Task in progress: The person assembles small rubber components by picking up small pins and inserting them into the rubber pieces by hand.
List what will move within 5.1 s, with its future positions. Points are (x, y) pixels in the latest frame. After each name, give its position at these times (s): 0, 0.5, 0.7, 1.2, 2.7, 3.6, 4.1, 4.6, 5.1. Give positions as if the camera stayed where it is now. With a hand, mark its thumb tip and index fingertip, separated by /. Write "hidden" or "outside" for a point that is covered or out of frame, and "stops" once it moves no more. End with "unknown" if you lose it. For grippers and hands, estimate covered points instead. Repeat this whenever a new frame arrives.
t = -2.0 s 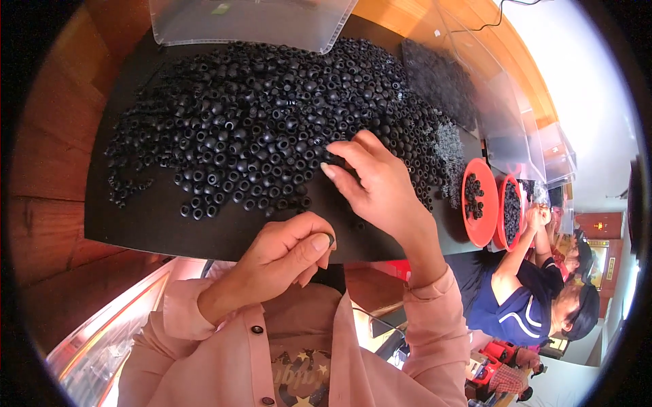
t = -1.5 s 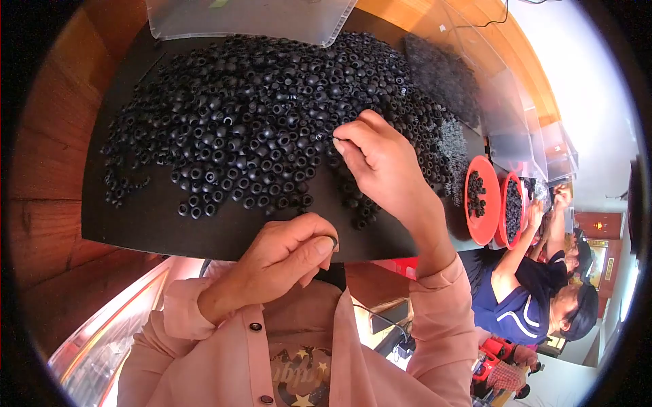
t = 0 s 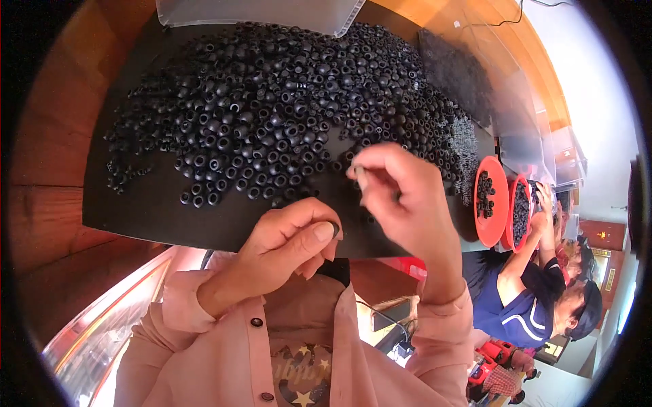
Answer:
black rounded rubber cap: (334, 229) (326, 218) (326, 221) (330, 227) (335, 244) (349, 254) hidden hidden hidden
small black pin: hidden (354, 234) (347, 239) (342, 241) hidden hidden hidden hidden hidden
left hand: (328, 226)/(336, 236) (316, 208)/(330, 218) (315, 205)/(330, 225) (320, 214)/(333, 232) (333, 232)/(331, 253) (336, 244)/(322, 269) (334, 242)/(324, 266) (338, 249)/(325, 270) (339, 252)/(323, 270)
right hand: (366, 174)/(360, 164) (348, 239)/(352, 226) (346, 244)/(351, 228) (337, 245)/(350, 233) (331, 256)/(339, 222) (352, 252)/(362, 239) (505, 201)/(500, 199) (360, 141)/(355, 127) (338, 143)/(331, 124)

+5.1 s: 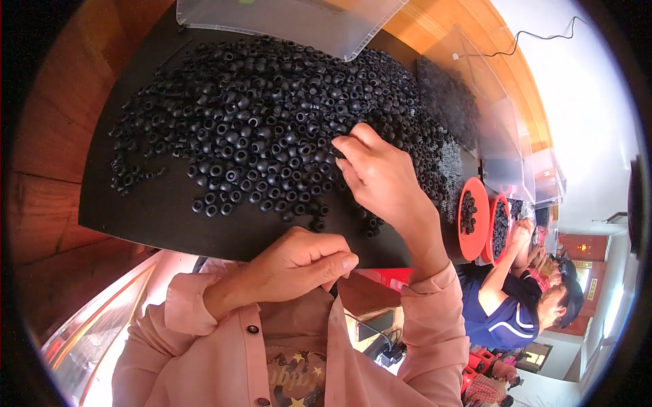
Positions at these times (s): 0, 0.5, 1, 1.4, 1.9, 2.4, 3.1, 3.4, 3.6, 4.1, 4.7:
black rounded rubber cap: hidden hidden hidden (339, 164) (342, 232) (335, 233) (350, 238) (350, 239) (349, 239) (337, 235) (343, 244)
left hand: (354, 259)/(336, 277) (353, 255)/(340, 277) (349, 254)/(337, 276) (346, 250)/(338, 272) (329, 210)/(348, 228) (324, 225)/(338, 234) (347, 231)/(349, 240) (346, 231)/(349, 241) (343, 231)/(347, 242) (331, 222)/(339, 237) (338, 233)/(344, 245)
right hand: (346, 161)/(342, 144) (342, 164)/(337, 147) (339, 164)/(337, 152) (348, 167)/(341, 154) (348, 239)/(345, 221) (356, 240)/(362, 223) (355, 160)/(351, 149) (351, 159)/(352, 156) (346, 156)/(349, 153) (365, 221)/(364, 204) (356, 253)/(362, 242)

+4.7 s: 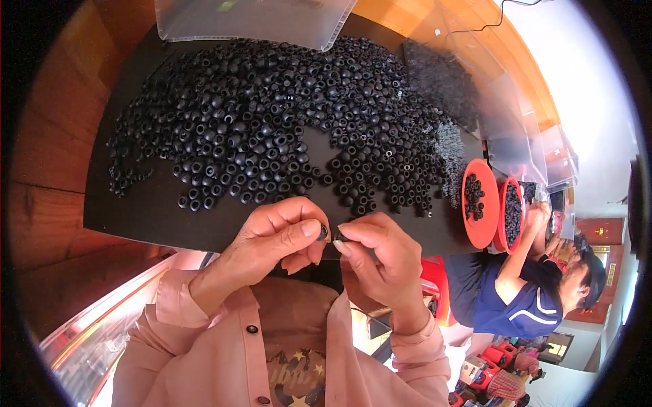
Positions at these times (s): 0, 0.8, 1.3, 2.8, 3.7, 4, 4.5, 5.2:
black rounded rubber cap: (322, 232) (326, 244) (327, 243) (328, 241) (328, 244) (330, 251) (326, 254) (322, 265)
small black pin: (338, 235) (334, 248) (334, 248) hidden hidden hidden hidden hidden
left hand: (315, 219)/(325, 233) (320, 228)/(325, 245) (321, 226)/(326, 243) (327, 223)/(328, 240) (325, 222)/(326, 244) (326, 226)/(323, 251) (326, 230)/(319, 256) (324, 242)/(303, 271)
right hand: (339, 242)/(342, 228) (330, 251)/(339, 237) (332, 249)/(339, 235) (340, 251)/(341, 237) (333, 256)/(336, 239) (330, 257)/(339, 246) (321, 265)/(326, 226) (302, 272)/(314, 252)

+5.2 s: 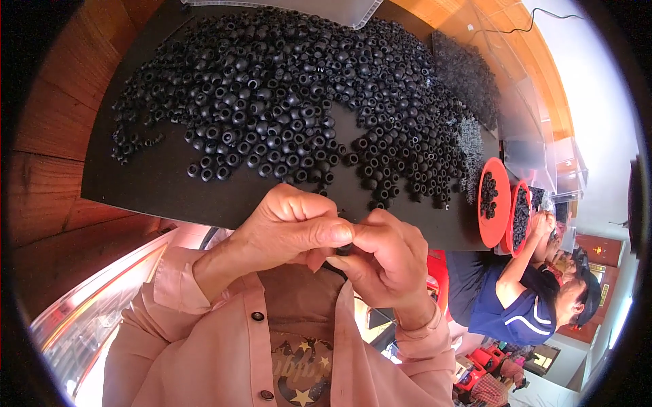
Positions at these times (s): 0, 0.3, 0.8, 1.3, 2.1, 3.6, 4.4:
black rounded rubber cap: (345, 248) (349, 244) (355, 228) (353, 224) (351, 220) (350, 249) hidden
left hand: (350, 224)/(322, 253) (351, 217)/(325, 249) (350, 207)/(343, 232) (348, 207)/(344, 229) (348, 203)/(339, 226) (351, 223)/(329, 254) (360, 231)/(327, 260)
right hand: (322, 253)/(340, 234) (329, 250)/(346, 229) (347, 231)/(369, 211) (352, 229)/(361, 221) (344, 227)/(354, 226) (337, 256)/(352, 227) (484, 198)/(481, 197)

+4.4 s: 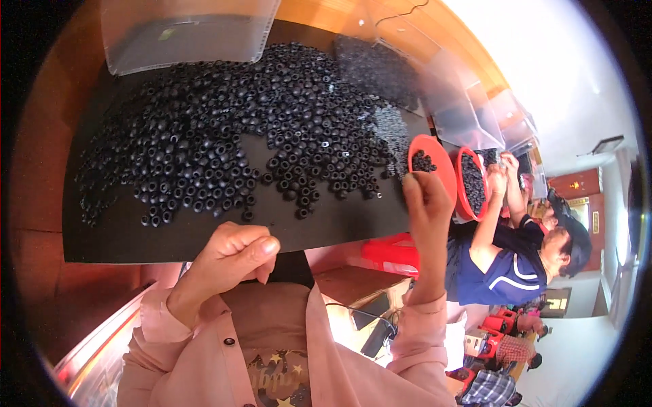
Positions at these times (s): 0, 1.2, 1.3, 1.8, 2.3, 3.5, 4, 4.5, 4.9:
left hand: (277, 241)/(263, 273) outside outside/(265, 405) (302, 368)/(281, 350) (278, 290)/(253, 290) (307, 254)/(278, 259) stops
right hand: (411, 179)/(409, 179) (353, 193)/(351, 188) (359, 194)/(359, 190) (353, 197)/(354, 192) (308, 221)/(320, 203) (299, 147)/(295, 139) (266, 131)/(264, 127) (277, 142)/(274, 138) (283, 153)/(275, 145)

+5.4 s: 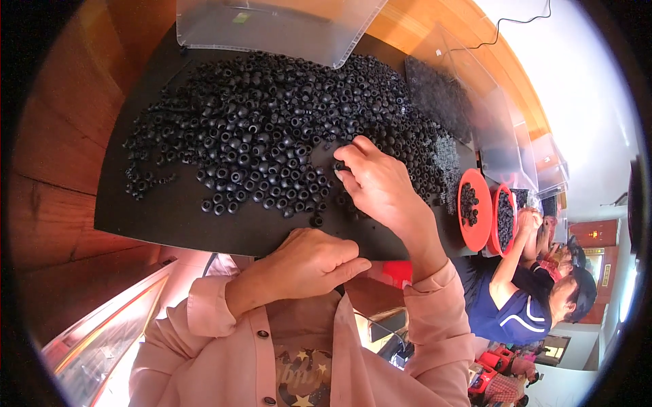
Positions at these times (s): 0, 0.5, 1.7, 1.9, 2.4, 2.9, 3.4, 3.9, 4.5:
black rounded rubber cap: (339, 166) (352, 187) hidden hidden hidden (339, 214) (332, 206) (326, 207) (332, 218)
small metal spring: hidden hidden hidden hidden hidden (354, 189) (348, 200) (335, 208) hidden
left hand: (364, 265)/(335, 266) (358, 247)/(343, 248) (351, 235)/(344, 242) (353, 234)/(345, 241) (355, 230)/(347, 238) (331, 205)/(340, 229) (319, 192)/(334, 220) (309, 191)/(329, 217) (323, 204)/(332, 232)
right hand: (346, 171)/(345, 159) (357, 192)/(357, 180) (367, 163)/(366, 159) (375, 153)/(373, 149) (366, 149)/(369, 146) (358, 192)/(353, 184) (352, 203)/(350, 201) (334, 215)/(337, 190) (363, 177)/(359, 164)

